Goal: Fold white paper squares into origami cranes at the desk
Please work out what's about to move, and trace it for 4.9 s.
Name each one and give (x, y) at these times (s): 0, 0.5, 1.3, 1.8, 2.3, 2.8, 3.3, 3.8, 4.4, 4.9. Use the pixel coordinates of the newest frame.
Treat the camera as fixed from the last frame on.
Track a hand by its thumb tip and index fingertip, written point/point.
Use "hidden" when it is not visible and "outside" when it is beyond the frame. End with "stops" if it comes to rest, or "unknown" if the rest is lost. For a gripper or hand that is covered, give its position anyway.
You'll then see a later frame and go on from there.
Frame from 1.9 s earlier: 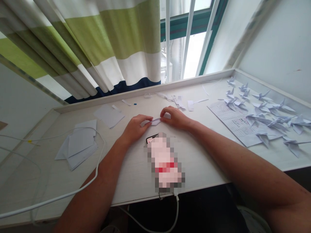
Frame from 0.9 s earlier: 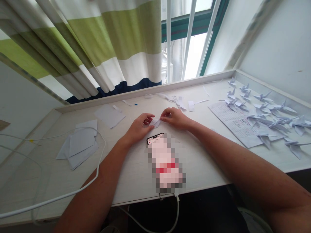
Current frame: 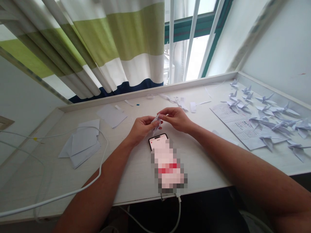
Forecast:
left hand: (161, 122)/(161, 120) (160, 119)/(162, 121) (161, 118)/(161, 122) (158, 115)/(159, 121) (154, 113)/(155, 117) (153, 112)/(153, 116) (152, 112)/(154, 117) (157, 116)/(155, 117) (150, 112)/(152, 117) (155, 113)/(154, 115)
right hand: (158, 116)/(158, 117) (157, 118)/(158, 118) (159, 113)/(159, 118) (157, 115)/(156, 117) (154, 122)/(155, 118) (154, 120)/(155, 122) (154, 123)/(156, 125) (154, 123)/(158, 127) (154, 122)/(155, 123) (157, 116)/(156, 118)

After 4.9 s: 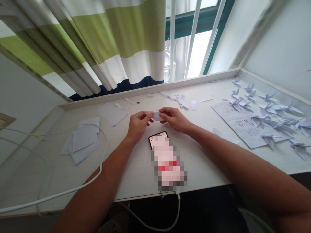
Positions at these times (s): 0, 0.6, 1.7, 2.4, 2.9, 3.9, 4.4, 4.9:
folded white origami paper: (157, 116) (160, 118) (160, 108) (159, 110) (159, 112) (159, 113) (159, 112) (160, 116)
left hand: (155, 111)/(154, 113) (158, 114)/(159, 118) (157, 111)/(158, 116) (161, 114)/(158, 119) (160, 115)/(158, 119) (163, 117)/(160, 120) (164, 116)/(161, 119) (165, 119)/(163, 121)
right hand: (157, 114)/(156, 116) (157, 112)/(159, 117) (157, 112)/(162, 119) (158, 110)/(165, 118) (157, 116)/(162, 120) (159, 109)/(164, 118) (160, 107)/(165, 117) (160, 107)/(162, 113)

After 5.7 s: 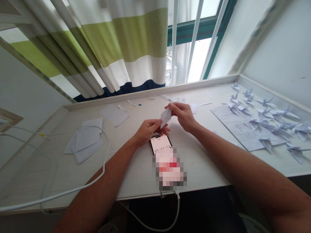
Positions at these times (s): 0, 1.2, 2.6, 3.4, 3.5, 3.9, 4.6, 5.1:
folded white origami paper: (166, 117) (168, 111) (163, 122) (161, 125) (161, 124) stops
left hand: (164, 118)/(167, 126) (160, 115)/(163, 122) (154, 123)/(153, 129) (160, 126)/(160, 129) (160, 126)/(160, 129) (158, 125)/(159, 126) (159, 124)/(159, 125) (159, 124)/(159, 121)
right hand: (168, 103)/(165, 109) (174, 98)/(169, 104) (161, 125)/(156, 120) (162, 127)/(159, 128) (162, 125)/(159, 127) (163, 124)/(160, 126) (162, 124)/(161, 126) (163, 123)/(161, 122)

